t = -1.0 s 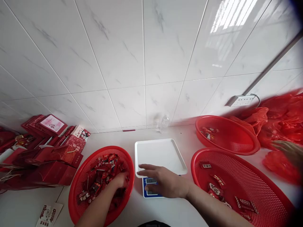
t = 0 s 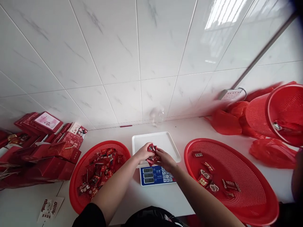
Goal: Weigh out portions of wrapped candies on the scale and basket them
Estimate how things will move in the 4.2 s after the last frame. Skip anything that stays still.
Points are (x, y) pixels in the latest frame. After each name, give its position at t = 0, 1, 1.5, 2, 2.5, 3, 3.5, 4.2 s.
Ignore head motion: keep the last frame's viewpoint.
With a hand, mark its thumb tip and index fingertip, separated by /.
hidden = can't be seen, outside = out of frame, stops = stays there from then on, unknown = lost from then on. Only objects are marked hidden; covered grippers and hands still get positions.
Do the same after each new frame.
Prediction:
red gold-patterned candy packet: (152, 158) (154, 150) stops
small red and white candy: hidden (149, 167) (168, 149) (168, 146) (162, 144) stops
small red wrapped candy: hidden (146, 172) (142, 175) (146, 147) stops
left hand: (155, 154)/(154, 144) (153, 175)/(145, 158) (146, 175)/(141, 162) (149, 151)/(148, 142) (143, 151)/(144, 147) (122, 177)/(120, 171) (117, 171)/(118, 164) (122, 170)/(123, 156)
right hand: (155, 150)/(153, 148) (148, 169)/(145, 166) (166, 149)/(166, 146) (166, 154)/(167, 148) (160, 150)/(160, 146) (163, 175)/(160, 170) (160, 182)/(156, 177) (153, 180)/(150, 174)

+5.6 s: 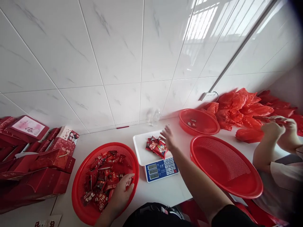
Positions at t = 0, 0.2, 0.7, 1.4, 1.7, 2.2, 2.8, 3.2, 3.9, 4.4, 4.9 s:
small orange-red candy: hidden hidden hidden hidden hidden hidden hidden hidden (152, 147) (161, 149) (161, 149)
bunch of dark red candies: hidden hidden hidden (167, 148) (182, 133) (186, 156) (192, 191) (204, 179) (203, 129) (171, 152) (137, 175)
large oval red mesh basket: (225, 166) (225, 166) (225, 166) (225, 166) (225, 166) (225, 166) (225, 166) (226, 164) (223, 157) (223, 157) (223, 162)
left hand: (133, 184)/(135, 175) (133, 183)/(134, 175) (145, 180)/(146, 172) (163, 159)/(160, 149) (136, 165)/(134, 158) (125, 167)/(124, 162) (128, 165)/(128, 164) (118, 163)/(121, 160) (149, 152)/(150, 149) (146, 154)/(153, 156) (135, 166)/(136, 165)
right hand: (160, 134)/(161, 126) (159, 132)/(157, 128) (159, 141)/(158, 140) (167, 153)/(165, 149) (182, 132)/(181, 130) unknown

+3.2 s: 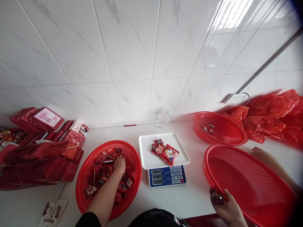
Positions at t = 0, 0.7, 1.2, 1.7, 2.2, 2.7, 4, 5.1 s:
large red cartoon snack packet: (169, 154) (169, 154) (169, 154) (169, 154) (169, 154) (168, 156) (220, 176) (220, 176)
small orange-red candy: hidden (156, 154) (167, 159) stops
bunch of dark red candies: (217, 197) (224, 140) (178, 161) (138, 179) (135, 178) (133, 180) (139, 190) (136, 195)
large oval red mesh basket: (251, 186) (250, 180) (250, 180) (248, 184) (236, 178) stops
left hand: (122, 161)/(125, 158) (154, 156)/(155, 152) (149, 158)/(157, 161) (137, 170)/(138, 168) (134, 170)/(135, 167) (133, 172)/(134, 169) (141, 180)/(140, 176) (139, 184)/(137, 180)
right hand: (220, 190)/(217, 186) (220, 140)/(217, 134) (155, 181)/(150, 165) (202, 172)/(201, 167) outside/(268, 105) (165, 153)/(165, 141) (150, 159)/(150, 146) (159, 146)/(159, 143)

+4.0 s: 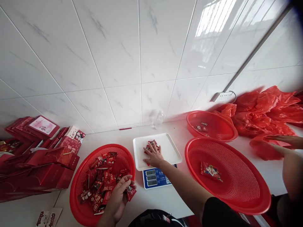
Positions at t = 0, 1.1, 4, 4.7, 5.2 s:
left hand: (131, 181)/(131, 177) (129, 185)/(128, 181) (120, 183)/(122, 178) (122, 170)/(116, 161) (123, 173)/(124, 167)
right hand: (143, 160)/(143, 148) (152, 148)/(152, 145) unknown

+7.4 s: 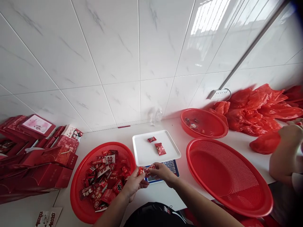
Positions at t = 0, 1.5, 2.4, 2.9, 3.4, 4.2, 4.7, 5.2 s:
red floral candy packet: (143, 171) (148, 152) stops
red candy with white label: hidden hidden hidden (127, 178) (134, 171) (157, 148) (153, 148) (155, 147)
left hand: (146, 171)/(146, 170) (127, 175)/(126, 165) (115, 164)/(118, 162) (123, 189)/(131, 177) (137, 172)/(134, 171) (135, 166)/(134, 163) (133, 174)/(132, 171) (132, 174)/(132, 172)
right hand: (147, 170)/(149, 172) (154, 168)/(152, 168) (154, 172)/(152, 171) (160, 147)/(159, 135) (144, 173)/(142, 166) (159, 152)/(159, 144) (154, 154)/(150, 149) (147, 159)/(142, 152)

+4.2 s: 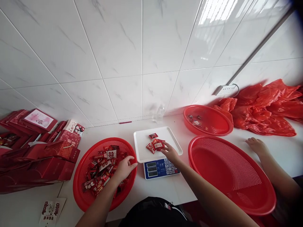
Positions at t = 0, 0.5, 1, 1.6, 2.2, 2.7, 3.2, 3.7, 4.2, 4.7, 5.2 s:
red candy packets with round emblems: hidden hidden hidden (135, 183) (141, 170) (136, 171) (135, 171) (134, 172) (143, 174) (150, 183) (153, 182)
left hand: (136, 163)/(135, 159) (134, 171)/(133, 167) (133, 171)/(133, 168) (136, 157)/(136, 159) (145, 168)/(145, 174) (138, 167)/(136, 174) (136, 168)/(134, 174) (135, 169)/(132, 177) (145, 174)/(143, 179) (151, 185)/(151, 185) (136, 201)/(141, 183)
right hand: (161, 149)/(161, 141) (155, 151)/(152, 147) (148, 156)/(144, 149) (140, 179)/(133, 183) (144, 167)/(144, 173) (158, 155)/(156, 146) (154, 147)/(154, 138) (152, 146)/(151, 145) (155, 163)/(152, 159) (151, 184)/(154, 187) (155, 182)/(156, 186)

